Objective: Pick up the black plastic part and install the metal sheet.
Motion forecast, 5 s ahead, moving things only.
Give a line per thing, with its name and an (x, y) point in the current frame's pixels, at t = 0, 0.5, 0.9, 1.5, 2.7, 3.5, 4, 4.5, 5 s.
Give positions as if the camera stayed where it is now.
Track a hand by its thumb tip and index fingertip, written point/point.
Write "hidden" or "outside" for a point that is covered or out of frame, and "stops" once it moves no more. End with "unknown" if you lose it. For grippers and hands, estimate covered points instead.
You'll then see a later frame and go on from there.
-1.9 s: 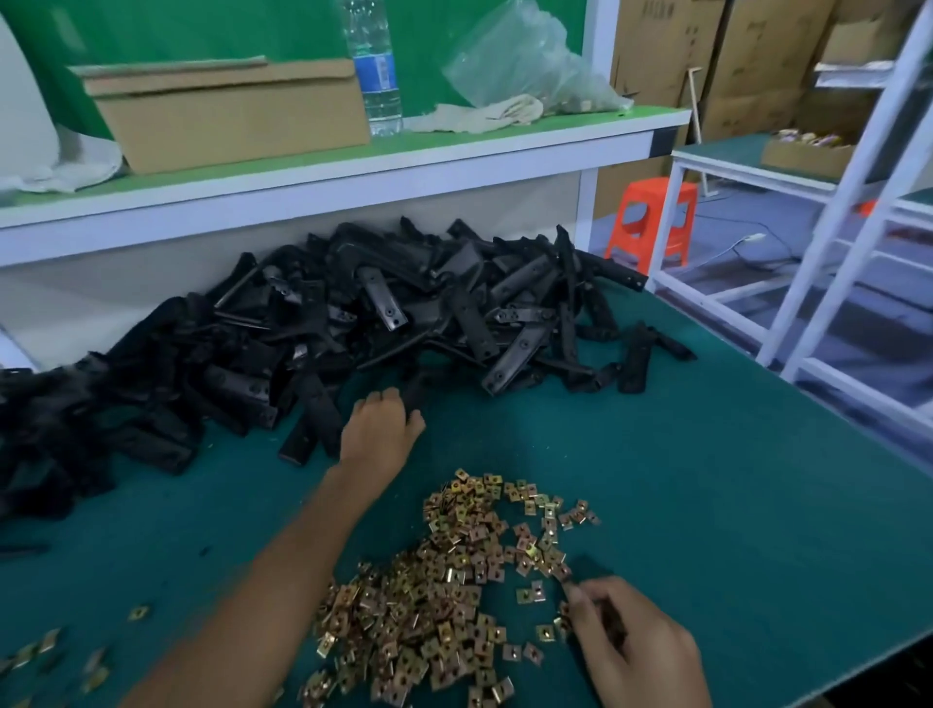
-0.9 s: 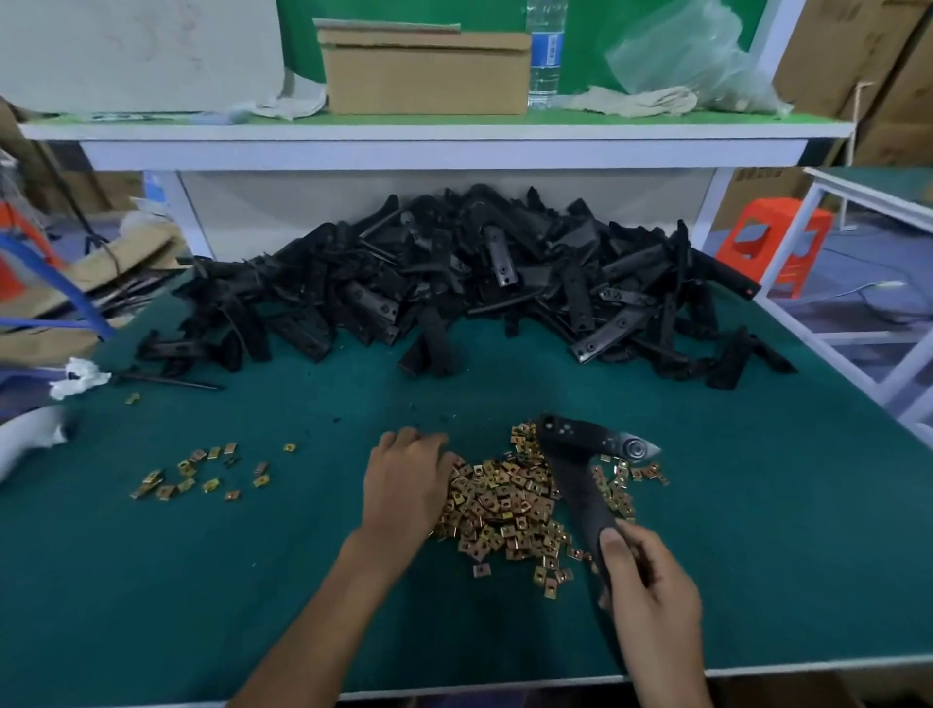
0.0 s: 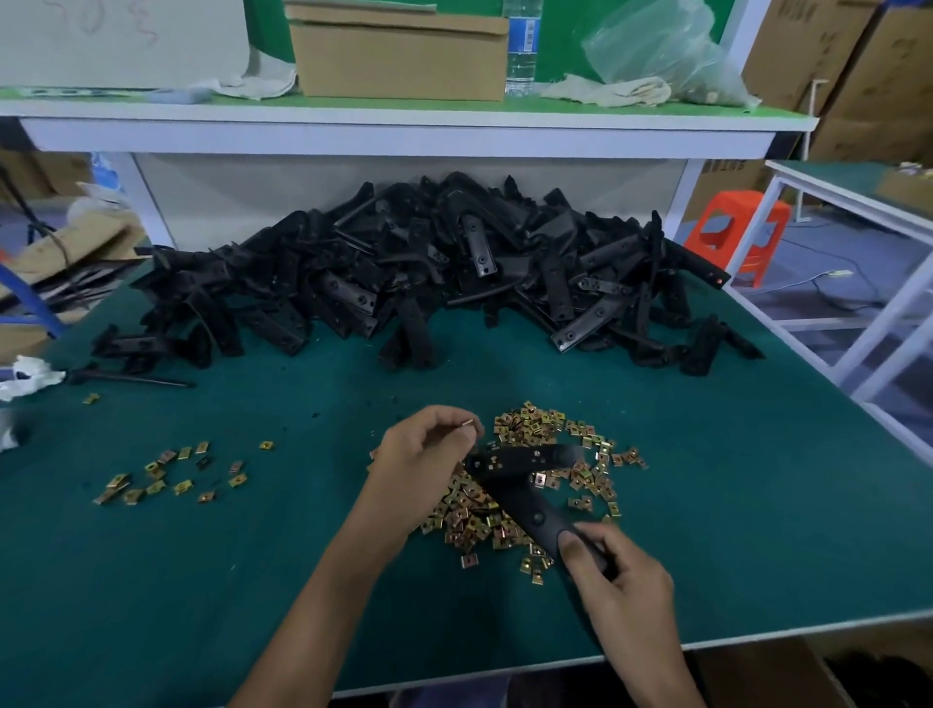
black L-shaped plastic part: (525, 499) (522, 505) (521, 506) (524, 508) (562, 482) (539, 498) (532, 503) (535, 509) (539, 511)
small brass metal clip: (469, 426) (462, 432) (464, 437) (482, 460) (544, 428) (501, 452) hidden hidden hidden
small brass metal clip: hidden hidden hidden hidden hidden (480, 388) (530, 422) (535, 443) (531, 457)
left hand: (466, 428)/(479, 423) (459, 427)/(471, 418) (468, 431)/(486, 422) (484, 454)/(500, 440) (455, 456)/(450, 458) (478, 384)/(492, 387) (521, 418)/(543, 412) (529, 432)/(552, 433) (540, 467)/(549, 438)
right hand: (560, 543)/(558, 546) (560, 544)/(559, 540) (555, 540)/(558, 539) (555, 538)/(558, 546) (588, 520)/(584, 544) (567, 531)/(571, 541) (563, 536)/(568, 554) stops

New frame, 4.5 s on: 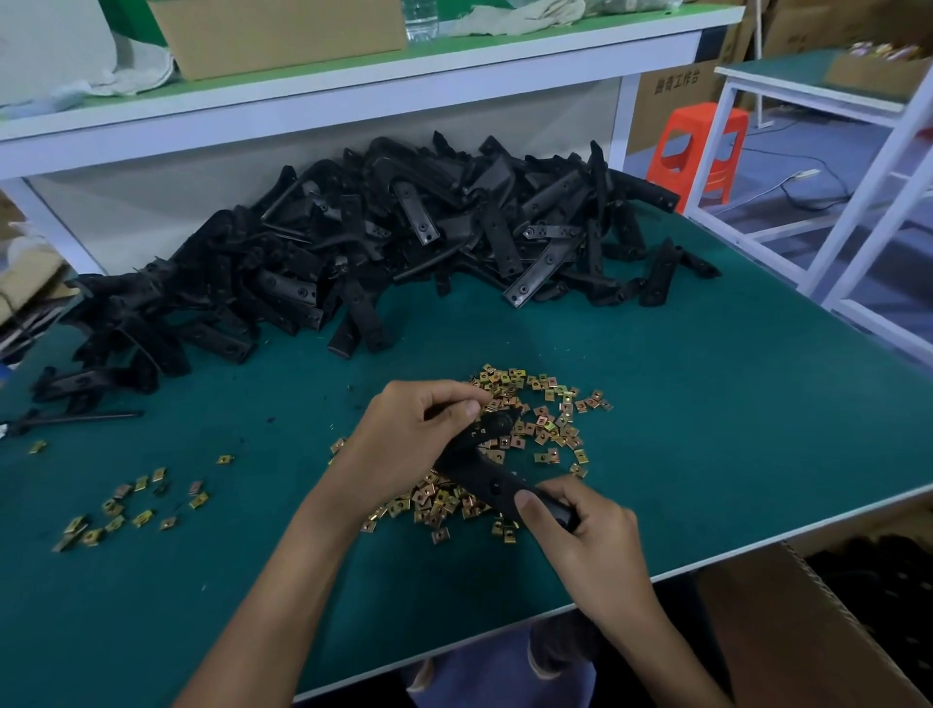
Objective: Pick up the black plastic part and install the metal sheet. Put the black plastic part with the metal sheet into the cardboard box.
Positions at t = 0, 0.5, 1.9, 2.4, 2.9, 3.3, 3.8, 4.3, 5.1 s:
black L-shaped plastic part: (363, 314) (363, 314) (363, 314) (357, 309) (325, 294) (424, 336) (542, 440) (528, 453) (505, 473)
left hand: (472, 399)/(495, 395) (489, 431)/(495, 400) (483, 432)/(493, 419) (379, 341)/(357, 336) (338, 325)/(301, 318) (414, 402)/(423, 428) (366, 462)/(375, 456) (364, 435)/(368, 429) (419, 400)/(439, 396)
right hand: (522, 495)/(532, 514) (526, 491)/(531, 510) (783, 553)/(782, 519) (560, 490)/(558, 480) (557, 489)/(552, 479) (555, 478)/(542, 474) (558, 476)/(555, 447) (545, 493)/(548, 461) (511, 531)/(524, 483)

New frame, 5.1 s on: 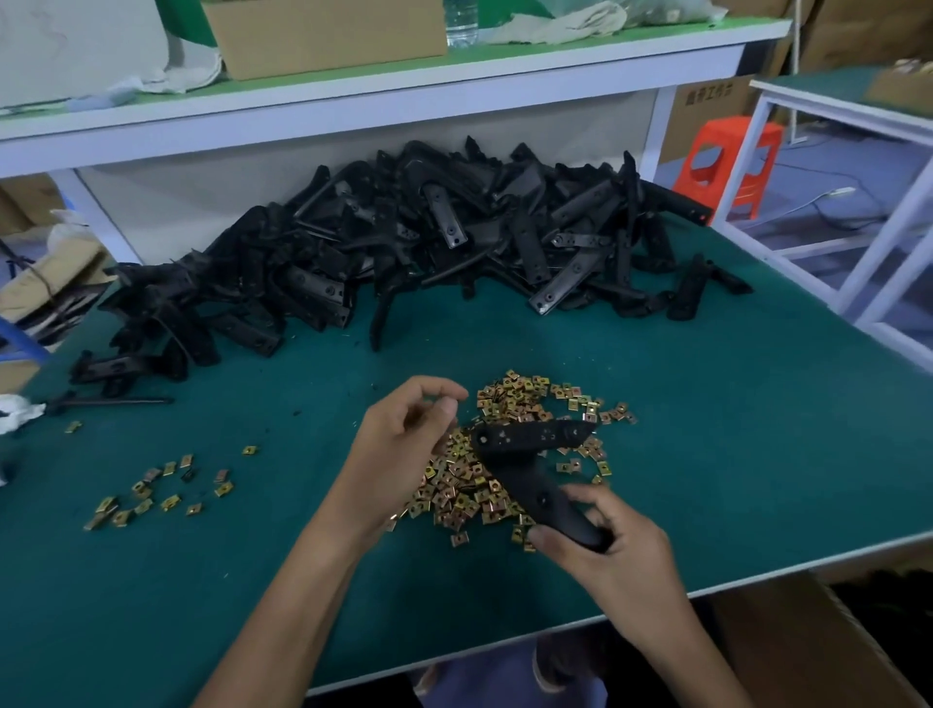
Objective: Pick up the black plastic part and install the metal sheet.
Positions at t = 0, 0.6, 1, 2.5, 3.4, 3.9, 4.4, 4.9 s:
black L-shaped plastic part: (529, 480) (523, 489) (522, 487) (521, 491) (538, 471) (510, 505) (497, 514) (497, 521)
small brass metal clip: (450, 401) (485, 429) (477, 437) (477, 459) (506, 429) (463, 476) (460, 482) hidden
small brass metal clip: hidden hidden hidden hidden hidden (481, 406) (481, 413) (498, 434)
left hand: (447, 402)/(468, 400) (480, 432)/(497, 419) (473, 436)/(493, 420) (495, 474)/(475, 454) (456, 421)/(449, 424) (482, 408)/(489, 392) (482, 411)/(480, 408) (499, 431)/(503, 431)
right hand: (535, 539)/(548, 492) (531, 541)/(539, 501) (527, 538)/(539, 499) (525, 539)/(537, 502) (545, 523)/(552, 492) (519, 556)/(531, 522) (516, 565)/(528, 511) (516, 573)/(520, 524)

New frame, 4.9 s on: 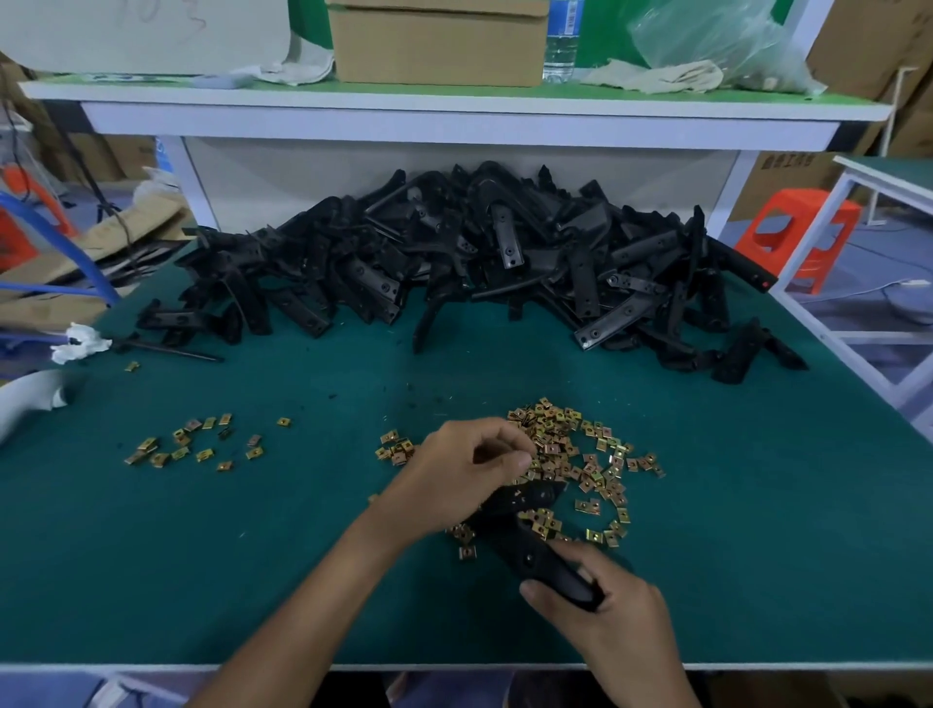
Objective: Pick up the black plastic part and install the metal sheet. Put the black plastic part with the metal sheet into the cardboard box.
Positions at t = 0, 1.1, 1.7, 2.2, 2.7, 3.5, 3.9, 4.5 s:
black L-shaped plastic part: (518, 542) (514, 546) (605, 571) outside hidden hidden hidden hidden
black L-shaped plastic part: (426, 317) (426, 317) (426, 317) (426, 317) (426, 317) (427, 311) (526, 399) (549, 493)
small brass metal clip: (528, 457) (523, 492) (603, 504) outside hidden hidden hidden hidden
left hand: (528, 455)/(533, 456) (521, 497)/(535, 477) (603, 527)/(604, 493) outside (561, 531)/(579, 531) (417, 334)/(408, 357) (490, 469)/(498, 495) (370, 499)/(369, 490)
right hand: (519, 599)/(532, 551) (544, 557)/(538, 555) (615, 628)/(620, 598) outside (733, 699)/(731, 664) (577, 532)/(580, 516) (582, 521)/(579, 504) (557, 541)/(555, 507)

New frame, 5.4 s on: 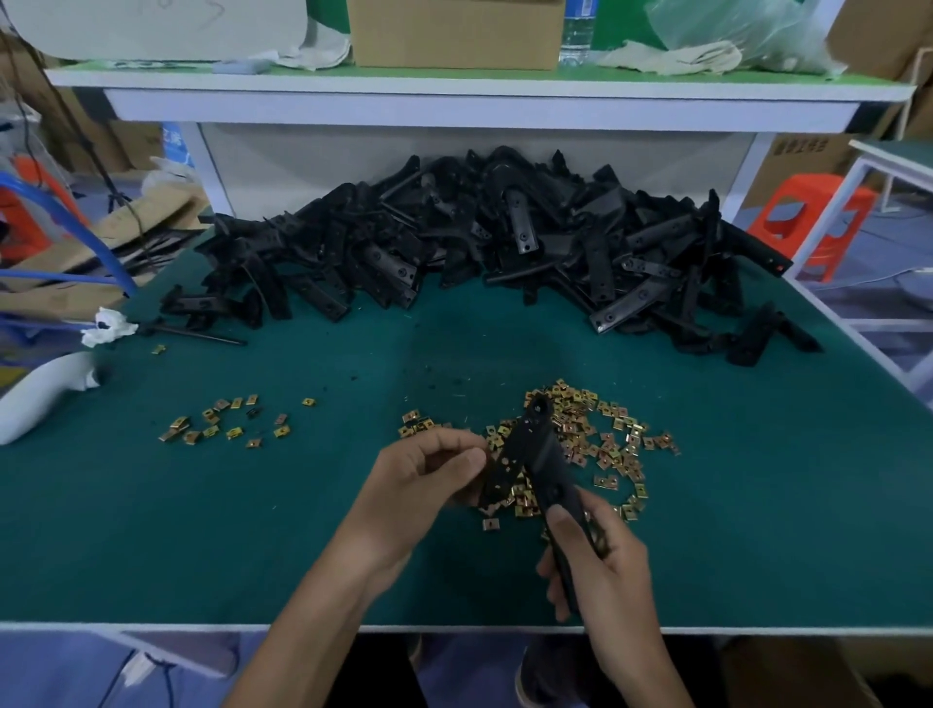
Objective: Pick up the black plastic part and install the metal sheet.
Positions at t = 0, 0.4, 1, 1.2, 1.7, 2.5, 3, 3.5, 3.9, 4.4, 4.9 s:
black L-shaped plastic part: (548, 473) (541, 472) (556, 461) (556, 460) (551, 460) (544, 464) (543, 465) (542, 465) (534, 466) (535, 466) (593, 507)
small brass metal clip: (483, 455) (491, 461) (502, 458) (501, 457) (498, 457) (491, 462) (488, 465) (486, 467) (480, 473) hidden hidden
small brass metal clip: hidden hidden hidden hidden hidden (449, 409) (483, 414) (490, 423) (484, 427) (502, 428) (600, 443)
left hand: (478, 456)/(491, 452) (487, 462)/(493, 454) (445, 438)/(452, 424) (448, 470)/(453, 446) (418, 424)/(431, 432) (443, 416)/(448, 407) (475, 417)/(486, 406) (476, 416)/(494, 410) (481, 422)/(497, 396) (512, 434)/(517, 404) (573, 463)/(598, 427)
right hand: (555, 510)/(553, 484) (544, 510)/(544, 480) (552, 503)/(554, 476) (555, 503)/(557, 473) (553, 506)/(554, 477) (547, 509)/(547, 477) (549, 510)/(550, 476) (544, 507)/(544, 481) (538, 508)/(537, 476) (538, 508)/(536, 488) (560, 556)/(547, 549)

